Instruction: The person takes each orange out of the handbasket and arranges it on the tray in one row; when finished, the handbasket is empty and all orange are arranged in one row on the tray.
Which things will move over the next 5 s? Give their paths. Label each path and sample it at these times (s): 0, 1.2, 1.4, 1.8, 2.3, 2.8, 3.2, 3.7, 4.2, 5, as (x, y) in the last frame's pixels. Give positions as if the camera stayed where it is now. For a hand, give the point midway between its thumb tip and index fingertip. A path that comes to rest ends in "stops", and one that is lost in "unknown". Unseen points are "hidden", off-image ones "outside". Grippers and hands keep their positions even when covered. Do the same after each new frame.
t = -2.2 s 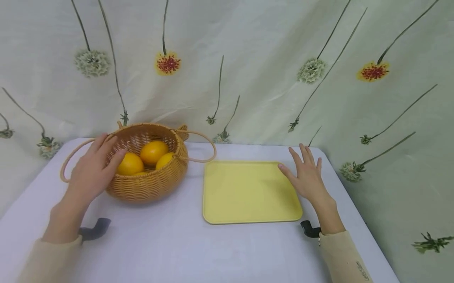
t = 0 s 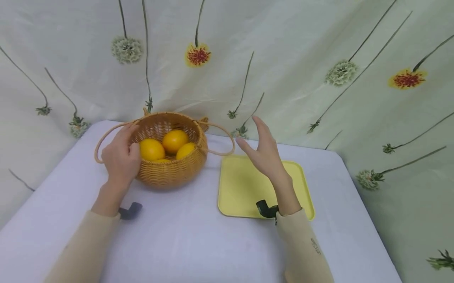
orange: (151, 151) (151, 151) (151, 151) (151, 151) (147, 151) (148, 149) (155, 143) (173, 135) (227, 138) (251, 144)
right hand: (235, 127) (153, 132) (148, 134) (140, 139) (136, 148) (137, 145) (145, 142) (164, 132) (217, 136) (242, 141)

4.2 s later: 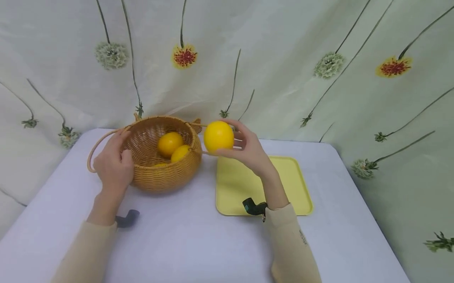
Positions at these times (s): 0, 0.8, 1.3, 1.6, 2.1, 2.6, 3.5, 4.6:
orange: (219, 138) (245, 142) (239, 151) (234, 155) (231, 158) (230, 161) (246, 161) (246, 161)
right hand: (209, 136) (234, 140) (228, 149) (224, 152) (222, 157) (223, 157) (238, 149) (236, 138)

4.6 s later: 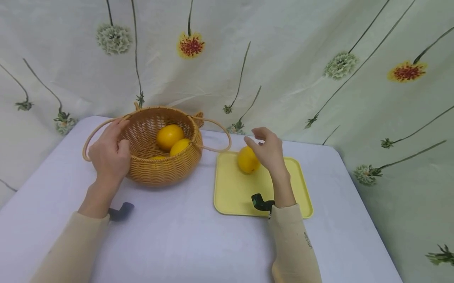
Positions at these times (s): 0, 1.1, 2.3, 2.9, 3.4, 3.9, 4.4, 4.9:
orange: (170, 137) (170, 137) (170, 137) (153, 144) (154, 145) (154, 131) (164, 113) (210, 123)
right hand: (239, 135) (187, 120) (151, 133) (143, 145) (144, 148) (146, 132) (154, 113) (200, 120)

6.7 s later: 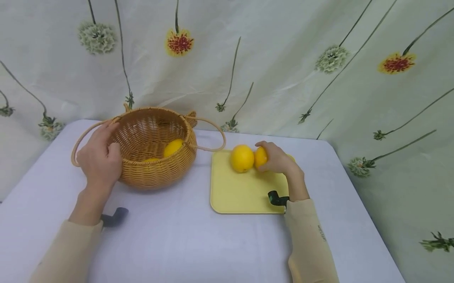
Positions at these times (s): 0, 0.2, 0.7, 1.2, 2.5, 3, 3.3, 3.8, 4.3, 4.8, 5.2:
orange: (262, 158) (256, 159) (249, 158) (246, 157) (249, 158) (248, 158) (248, 158) (253, 157) stops
right hand: (248, 157) (242, 158) (234, 157) (231, 156) (233, 154) (233, 154) (230, 150) (225, 145) (213, 142) (174, 124) (144, 131)

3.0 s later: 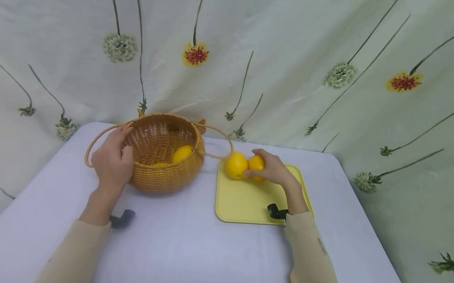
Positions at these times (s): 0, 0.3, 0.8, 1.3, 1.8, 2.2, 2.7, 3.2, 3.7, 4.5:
orange: (182, 154) (182, 154) (182, 154) (182, 154) (182, 154) (182, 154) hidden hidden hidden (172, 133)
right hand: (240, 161) (237, 157) (233, 152) (222, 149) (186, 130) (157, 136) (147, 155) (151, 164) (150, 167) (162, 131)

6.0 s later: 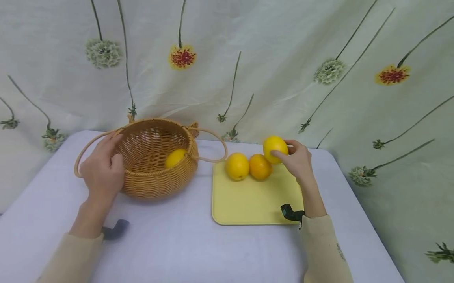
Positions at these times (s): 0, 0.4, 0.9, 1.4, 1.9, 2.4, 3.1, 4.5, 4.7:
orange: (275, 149) (280, 158) (272, 166) (268, 167) stops
right hand: (268, 146) (273, 154) (265, 162) (261, 162) (261, 160) (265, 154) (263, 145) (150, 131) (148, 138)

